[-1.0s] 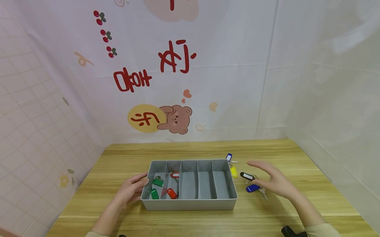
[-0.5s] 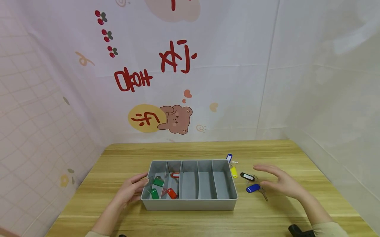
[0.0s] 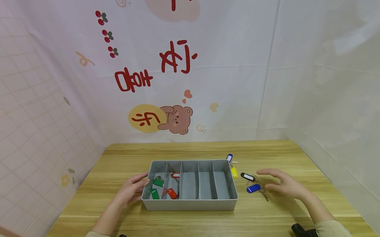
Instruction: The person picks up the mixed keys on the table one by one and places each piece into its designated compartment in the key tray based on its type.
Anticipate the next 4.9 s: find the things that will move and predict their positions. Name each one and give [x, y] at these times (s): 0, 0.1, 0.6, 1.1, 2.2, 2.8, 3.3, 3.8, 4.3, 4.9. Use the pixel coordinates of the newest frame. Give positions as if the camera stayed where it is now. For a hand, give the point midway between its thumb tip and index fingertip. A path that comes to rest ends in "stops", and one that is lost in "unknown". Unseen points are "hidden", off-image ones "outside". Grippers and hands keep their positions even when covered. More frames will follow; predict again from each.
key with blue tag: [256, 189] [256, 189] [256, 189] [256, 189] [256, 187] [259, 181] [262, 178] [262, 176] [258, 172] [248, 168]
right hand: [263, 181] [263, 182] [263, 186] [261, 187] [262, 187] [264, 178] [266, 173] [265, 170] [261, 165] [251, 162]

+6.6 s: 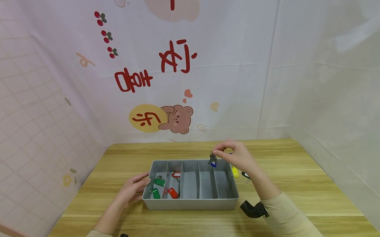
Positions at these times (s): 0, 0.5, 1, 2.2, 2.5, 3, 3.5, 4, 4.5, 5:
key with blue tag: [213, 161] [207, 159] [199, 159] [192, 169] [192, 170] [191, 177] stops
right hand: [214, 154] [207, 152] [198, 151] [191, 160] [190, 162] [190, 164] [190, 160] [193, 160] [201, 157] [210, 155]

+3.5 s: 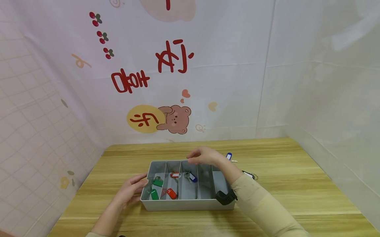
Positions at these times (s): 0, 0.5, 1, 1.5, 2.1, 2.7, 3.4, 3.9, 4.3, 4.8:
right hand: [188, 161] [191, 161] [199, 158] [207, 155] [219, 152] [228, 146] [231, 150] [228, 156] [228, 158] [229, 161]

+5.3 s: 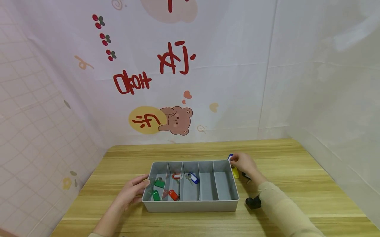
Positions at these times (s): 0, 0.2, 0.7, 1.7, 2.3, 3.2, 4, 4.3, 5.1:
key with blue tag: [230, 157] [230, 158] [231, 158] [235, 158] [236, 154] [233, 147] [224, 151] [219, 155] [203, 162]
right hand: [231, 163] [231, 163] [234, 160] [239, 152] [241, 148] [237, 141] [227, 145] [222, 149] [204, 155]

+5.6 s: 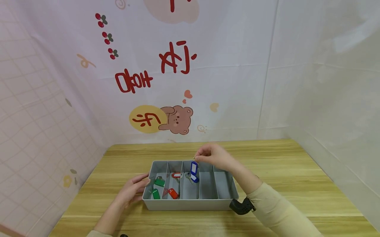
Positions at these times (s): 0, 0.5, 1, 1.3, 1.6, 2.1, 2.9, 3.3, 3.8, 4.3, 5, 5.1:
key with blue tag: [194, 167] [191, 176] [189, 179] [190, 180] [191, 185] [190, 182] stops
right hand: [196, 161] [192, 169] [191, 172] [191, 172] [191, 172] [194, 168] [207, 161] [216, 158] [226, 157] [234, 156] [237, 157] [237, 157]

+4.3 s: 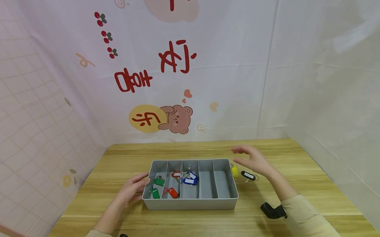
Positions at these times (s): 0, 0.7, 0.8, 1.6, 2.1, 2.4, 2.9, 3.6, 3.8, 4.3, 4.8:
key with yellow tag: [235, 170] [235, 170] [235, 170] [235, 170] [235, 170] [235, 170] [235, 170] [234, 170] [235, 169] [236, 168] [241, 165]
right hand: [233, 156] [237, 156] [237, 157] [237, 160] [236, 162] [236, 164] [235, 165] [236, 165] [237, 164] [240, 161] [242, 159]

